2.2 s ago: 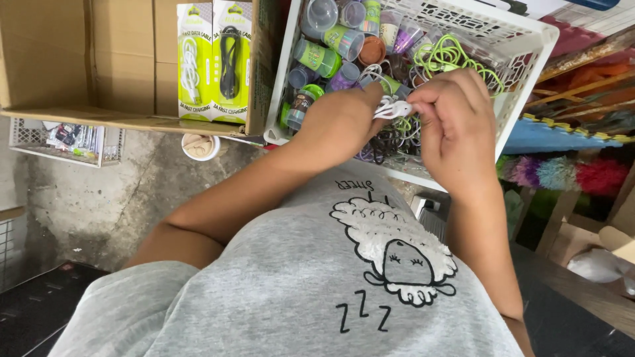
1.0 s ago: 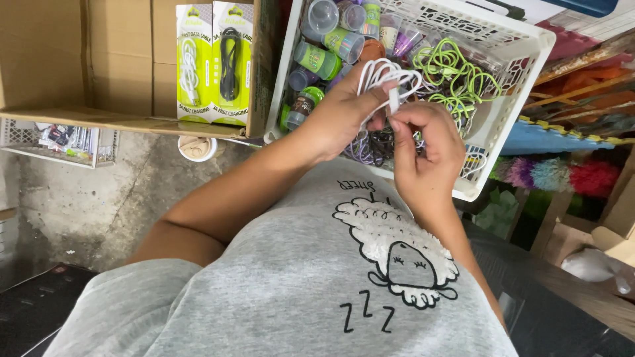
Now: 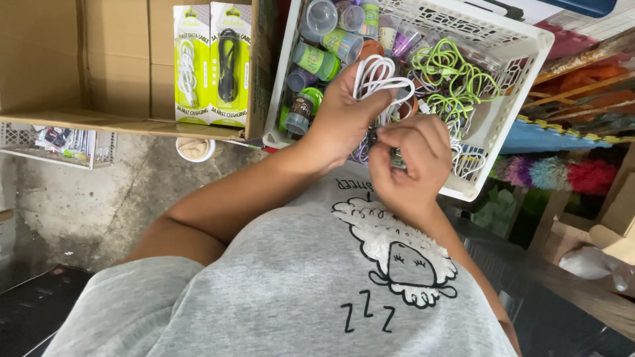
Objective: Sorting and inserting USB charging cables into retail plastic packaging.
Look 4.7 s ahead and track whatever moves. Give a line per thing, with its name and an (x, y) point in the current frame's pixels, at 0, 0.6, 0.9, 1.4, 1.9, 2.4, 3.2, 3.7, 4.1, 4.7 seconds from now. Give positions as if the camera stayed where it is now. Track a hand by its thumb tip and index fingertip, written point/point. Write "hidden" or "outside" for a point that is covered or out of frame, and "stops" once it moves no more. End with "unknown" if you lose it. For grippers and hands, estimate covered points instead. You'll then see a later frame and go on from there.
white USB cable: (380, 84) (383, 97) (385, 98) (372, 78) (387, 87) (392, 98) (392, 120) (393, 117) (389, 109) (393, 128)
left hand: (392, 93)/(390, 80) (383, 79)/(396, 89) (384, 106)/(398, 94) (387, 83)/(382, 88) (391, 95)/(394, 77) (394, 96)/(396, 102) (397, 101)/(412, 112) (392, 97)/(405, 115) (389, 120)/(387, 119) (391, 126)/(385, 144)
right hand: (386, 140)/(389, 135) (399, 122)/(400, 107) (409, 115)/(409, 107) (406, 120)/(410, 116) (408, 127)/(401, 116) (407, 133)/(394, 115) (399, 114)/(403, 93) (392, 121)/(391, 99) (400, 123)/(400, 92) (405, 126)/(402, 120)

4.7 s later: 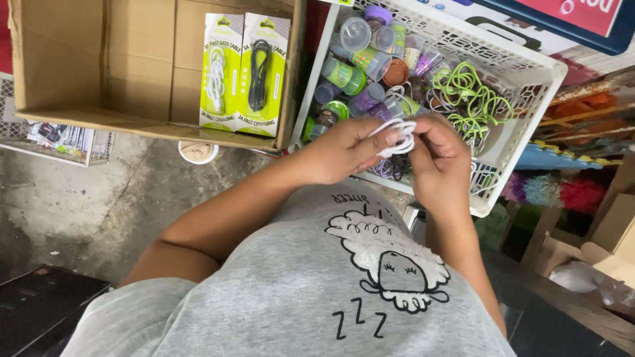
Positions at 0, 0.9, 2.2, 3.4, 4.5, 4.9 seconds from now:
white USB cable: (396, 137) (375, 145) (370, 129) (373, 140) (396, 152) (454, 128)
left hand: (394, 136)/(387, 153) (376, 150)/(374, 149) (371, 137)/(366, 133) (370, 131)/(365, 144) (382, 153)/(384, 173) (351, 67)/(350, 47)
right hand: (408, 136)/(405, 130) (382, 142)/(372, 136) (383, 130)/(376, 132) (384, 150)/(378, 147) (389, 160)/(395, 136) (458, 139)/(464, 126)

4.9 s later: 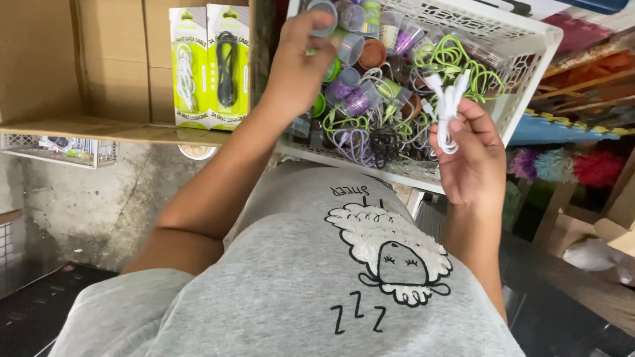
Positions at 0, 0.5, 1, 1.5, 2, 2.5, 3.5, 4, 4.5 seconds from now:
white USB cable: (447, 111) (478, 143) (501, 143) (490, 143) (435, 112) (406, 99) (386, 110) (386, 84) (387, 86)
clear plastic blister tray: (409, 171) (409, 171) (411, 165) (406, 157) (396, 129) (370, 122) (383, 114) (382, 86) (391, 91)
left hand: (338, 54)/(336, 33) (308, 96)/(317, 94) (391, 163)/(383, 147) (380, 155)/(378, 145) (379, 173)/(391, 143) (368, 96)/(388, 98) (379, 108)/(385, 80) (348, 77)/(379, 61) outside
right hand: (453, 123)/(458, 109) (480, 150)/(482, 121) (513, 141)/(508, 123) (502, 143)/(492, 130) (442, 114)/(433, 102) (408, 106)/(412, 86) (388, 96)/(403, 95) (379, 113)/(391, 77) (392, 116)/(402, 90)

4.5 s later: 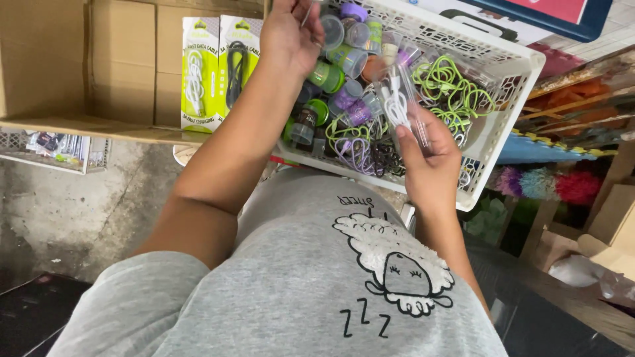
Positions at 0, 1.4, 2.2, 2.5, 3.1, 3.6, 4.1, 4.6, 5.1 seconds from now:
white USB cable: (395, 103) (382, 144) (376, 146) (376, 147) (366, 144) (364, 134) (352, 121) (358, 109) (357, 113)
clear plastic blister tray: (401, 109) (379, 140) (375, 143) (373, 144) (364, 139) (362, 132) (353, 123) (360, 118) (358, 116)
green and white data cable packaging card: hidden (302, 64) (304, 65) (312, 66) (326, 75) (326, 70) (307, 65) (323, 66) (335, 70)
left hand: outside (300, 51)/(335, 37) (307, 51)/(339, 38) (317, 53)/(347, 40) (333, 60)/(362, 55) (334, 79)/(362, 62) (329, 67)/(338, 68) (345, 68)/(355, 69) (345, 69)/(376, 77)
right hand: (399, 132)/(409, 107) (392, 142)/(386, 126) (389, 150)/(381, 133) (388, 152)/(380, 135) (380, 150)/(368, 139) (380, 136)/(369, 125) (355, 159)/(373, 109) (369, 148)/(372, 121) (366, 143)/(369, 119)

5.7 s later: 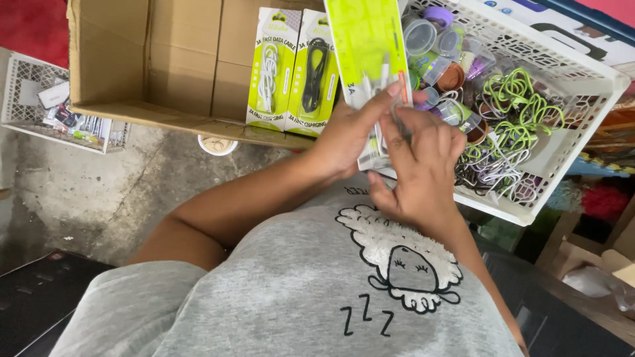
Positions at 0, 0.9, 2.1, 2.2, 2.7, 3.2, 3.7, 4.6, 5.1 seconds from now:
white USB cable: (378, 104) (388, 143) (308, 65) (275, 43) (260, 69) (263, 75) (266, 82) stops
clear plastic blister tray: (378, 104) (385, 141) (310, 68) (277, 48) (262, 76) (266, 81) (267, 87) (269, 82) (269, 82)
green and white data cable packaging card: (371, 74) (373, 134) (309, 60) (278, 43) (265, 65) (267, 74) (269, 77) (269, 72) (269, 72)
left hand: (392, 88)/(411, 86) (316, 75)/(346, 73) (279, 120)/(281, 87) (266, 97)/(263, 68) (251, 110)/(243, 94) (262, 118)/(250, 101) (272, 87)/(232, 45) (440, 129)/(446, 97) (431, 130)/(436, 99)
right hand: (368, 171)/(383, 116) (424, 159)/(430, 137) unknown

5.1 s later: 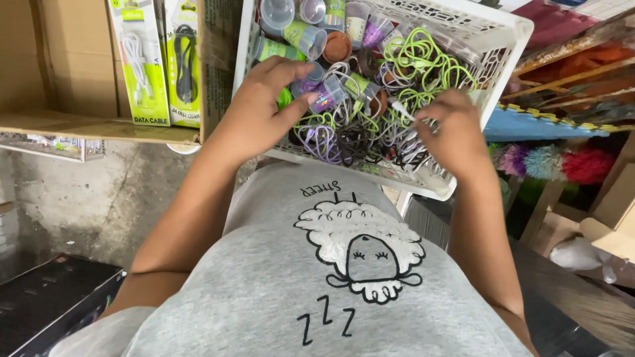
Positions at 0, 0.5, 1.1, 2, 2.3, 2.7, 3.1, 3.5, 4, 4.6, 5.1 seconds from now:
white USB cable: (412, 127) (399, 143) (372, 119) (329, 68) (342, 97) (370, 108) (392, 84) (354, 72) (325, 69) (312, 65) (362, 101)
left hand: (311, 103)/(310, 70) (399, 129)/(410, 79) (368, 97)/(378, 96) (287, 23)/(319, 33) (365, 82)/(355, 76) (363, 85)/(362, 107) (378, 119)/(382, 120) (345, 69)/(358, 81) (324, 50)/(338, 66) (283, 12)/(290, 25) (359, 90)/(360, 87)
right hand: (416, 133)/(419, 124) (406, 114)/(405, 102) (374, 95)/(376, 85) (374, 127)/(383, 93) (342, 164)/(335, 139) (395, 116)/(392, 106) (441, 87)/(437, 82) (373, 117)/(379, 97) (341, 138)/(344, 99) (351, 148)/(353, 119) (343, 154)/(345, 137)

